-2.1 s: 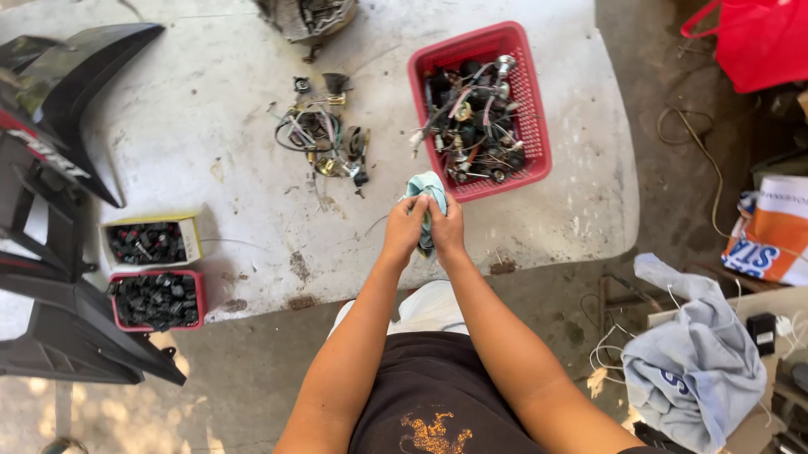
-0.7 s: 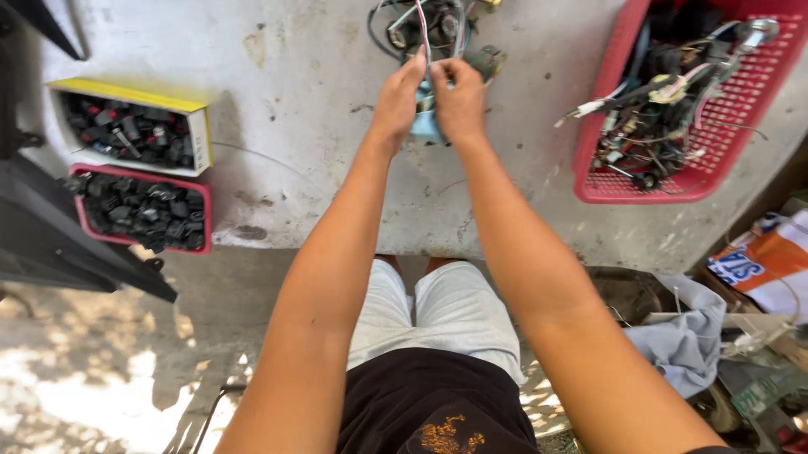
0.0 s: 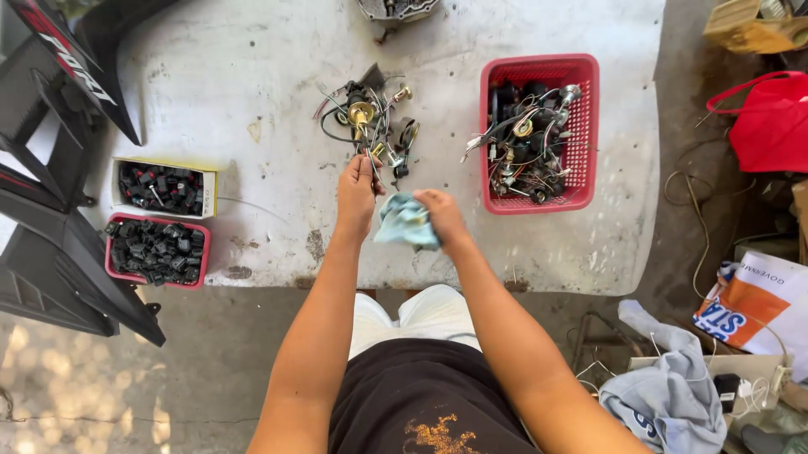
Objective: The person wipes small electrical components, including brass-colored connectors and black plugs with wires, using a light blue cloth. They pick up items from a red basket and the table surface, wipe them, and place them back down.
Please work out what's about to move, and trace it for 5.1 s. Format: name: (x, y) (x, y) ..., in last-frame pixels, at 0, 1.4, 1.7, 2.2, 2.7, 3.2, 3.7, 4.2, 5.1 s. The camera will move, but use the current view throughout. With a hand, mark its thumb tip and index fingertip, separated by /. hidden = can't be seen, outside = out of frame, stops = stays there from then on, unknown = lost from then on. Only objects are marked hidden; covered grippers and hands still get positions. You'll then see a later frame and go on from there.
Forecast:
light blue cloth: (405, 222) (409, 166) (331, 155) (324, 186) (349, 174) (334, 191) (326, 190) (287, 249) (402, 232)
brass bulb socket with wires: (361, 117) (291, 164) hidden hidden hidden hidden hidden hidden hidden
left hand: (366, 158)/(380, 163) (279, 215)/(318, 252) (296, 225)/(294, 276) (297, 230)/(290, 288) (310, 215)/(342, 229) (339, 222)/(369, 241) (291, 202)/(309, 246) (299, 250)/(290, 249) (398, 248)/(408, 254)
right hand: (416, 192)/(413, 198) (442, 149)/(446, 126) (329, 172)/(330, 157) (322, 200)/(337, 208) (356, 198)/(374, 163) (353, 207)/(362, 220) (342, 220)/(357, 219) (274, 262)/(315, 275) (408, 248)/(427, 247)

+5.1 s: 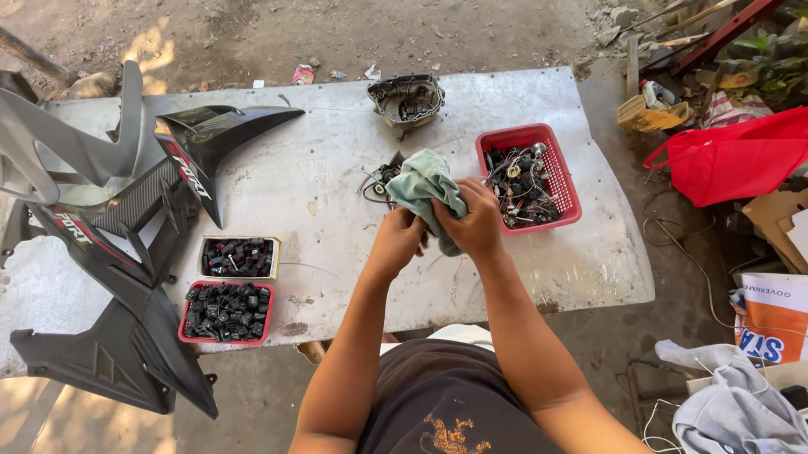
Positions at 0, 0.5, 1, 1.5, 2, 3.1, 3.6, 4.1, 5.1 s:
light blue cloth: (427, 189) (444, 174) (469, 172) (470, 202) (477, 200) (413, 219) (424, 169) (431, 167) (442, 159)
brass bulb socket with wires: hidden hidden (435, 160) (440, 159) (383, 161) (289, 142) (340, 132) (407, 132) (313, 119)
left hand: (424, 218)/(431, 227) (443, 207)/(435, 213) (434, 173)/(440, 168) (445, 169)/(456, 162) (379, 167)/(386, 151) (278, 149)/(295, 138) (327, 139)/(351, 127) (413, 142)/(418, 125) (303, 127)/(327, 110)
right hand: (431, 197)/(442, 199) (447, 179)/(456, 186) (463, 166)/(466, 172) (460, 191)/(461, 197) (465, 200)/(462, 205) (407, 210)/(403, 221) (452, 140)/(436, 159) (434, 155)/(420, 151) (473, 130)/(447, 131)

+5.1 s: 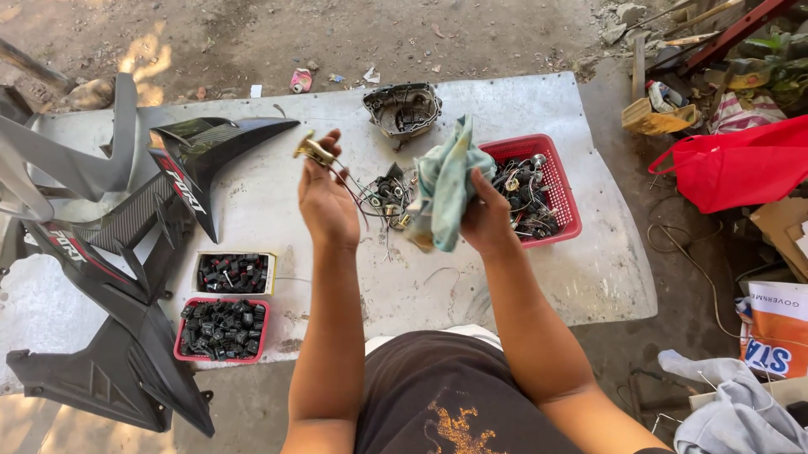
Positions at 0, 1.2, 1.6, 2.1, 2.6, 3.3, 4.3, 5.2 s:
light blue cloth: (446, 185) (434, 185) (413, 215) (422, 238) (467, 192) (420, 198) (401, 231) (430, 233)
brass bulb socket with wires: (314, 150) (347, 157) (381, 165) (250, 167) (381, 174) (382, 173) (360, 176) (411, 173)
left hand: (304, 158)/(329, 141) (335, 163)/(356, 146) (378, 176)/(393, 162) (236, 171)/(251, 155) (421, 179)/(413, 181) (397, 181)/(390, 196) (375, 175)/(378, 179) (421, 172)/(421, 179)
right hand: (478, 159)/(450, 156) (433, 168)/(431, 168) (393, 193)/(391, 191) (409, 226)/(409, 222) (495, 160)/(459, 159) (399, 185)/(394, 186) (400, 204)/(409, 162) (429, 175)/(431, 164)

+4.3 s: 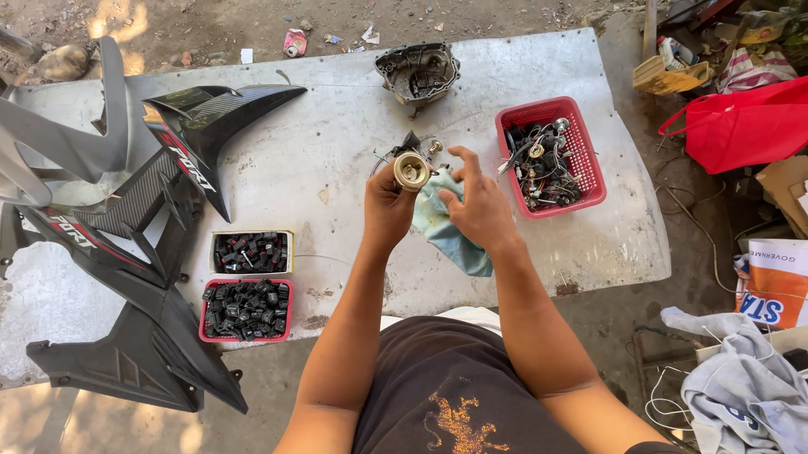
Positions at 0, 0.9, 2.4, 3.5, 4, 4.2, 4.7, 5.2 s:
light blue cloth: (446, 224) (483, 230) (488, 223) (480, 222) stops
brass bulb socket with wires: (410, 172) (466, 167) (355, 146) (373, 139) (379, 144) (375, 147) stops
left hand: (427, 170)/(430, 174) (481, 168)/(481, 175) (350, 145)/(380, 135) (418, 134)/(414, 124) (423, 138)/(416, 130) (419, 138)/(411, 132) (418, 140)/(411, 133) (413, 140)/(403, 136)
right hand: (444, 196)/(454, 151) (483, 168)/(484, 155) (477, 180)/(485, 169) (480, 177)/(486, 171) (494, 167)/(491, 159) (498, 166)/(492, 160) (496, 170)/(492, 162) (487, 174)/(490, 165)

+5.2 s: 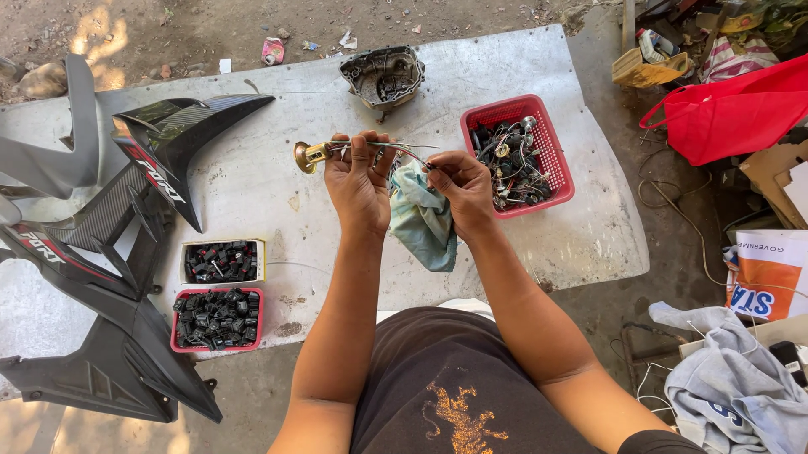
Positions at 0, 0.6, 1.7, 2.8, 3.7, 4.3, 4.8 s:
light blue cloth: (422, 218) (420, 219) (417, 219) (398, 221) (355, 230) (383, 229) (469, 225)
brass bulb socket with wires: (313, 155) (303, 155) (310, 157) (313, 145) (306, 144) (315, 161) (381, 170)
left hand: (350, 141)/(342, 138) (346, 140)/(336, 139) (372, 146)/(358, 146) (358, 148)/(341, 129) (328, 155)/(319, 132) (367, 160)/(369, 157) (435, 161)/(403, 157)
right hand: (430, 173)/(433, 163) (429, 171)/(430, 164) (431, 169)/(434, 162) (401, 162)/(400, 163) (362, 175)/(359, 179) (367, 174)/(374, 194) (455, 167)/(461, 186)

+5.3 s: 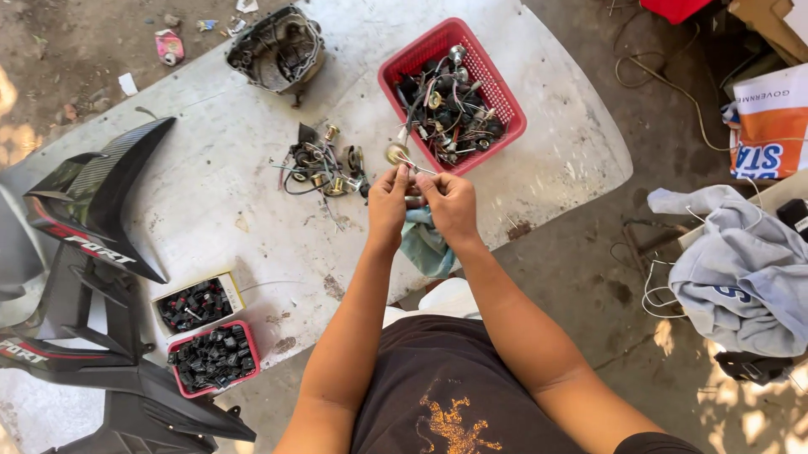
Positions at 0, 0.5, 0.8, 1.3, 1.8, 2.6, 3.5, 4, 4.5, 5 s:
light blue cloth: (425, 245) (451, 187) (417, 220) (369, 242) (385, 228) (385, 241) (350, 176) (300, 194) (413, 124) (428, 119)
brass bulb socket with wires: (398, 154) (458, 105) (458, 105) (458, 105) (458, 105) (458, 105) (458, 105) hidden hidden hidden
black plug socket with wires: (359, 178) (359, 178) (359, 178) (359, 178) (359, 178) (353, 208) (324, 224) (291, 248) (290, 239) (337, 213)
left hand: (403, 167)/(409, 164) (407, 181)/(416, 178) (408, 191)/(400, 192) (338, 225)/(354, 228) (347, 233)/(353, 232) (366, 214)/(363, 214) (344, 224)/(336, 233) (314, 239)/(300, 238) (312, 239)/(303, 245) (349, 228)/(335, 236)
right hand: (420, 175)/(418, 192) (466, 135)/(455, 149) (407, 166)/(401, 171) (367, 223)/(361, 217) (379, 208)/(384, 199) (373, 230)/(364, 211) (341, 184)/(353, 171) (313, 194)/(306, 189) (448, 92)/(430, 80) (428, 95)/(410, 88)

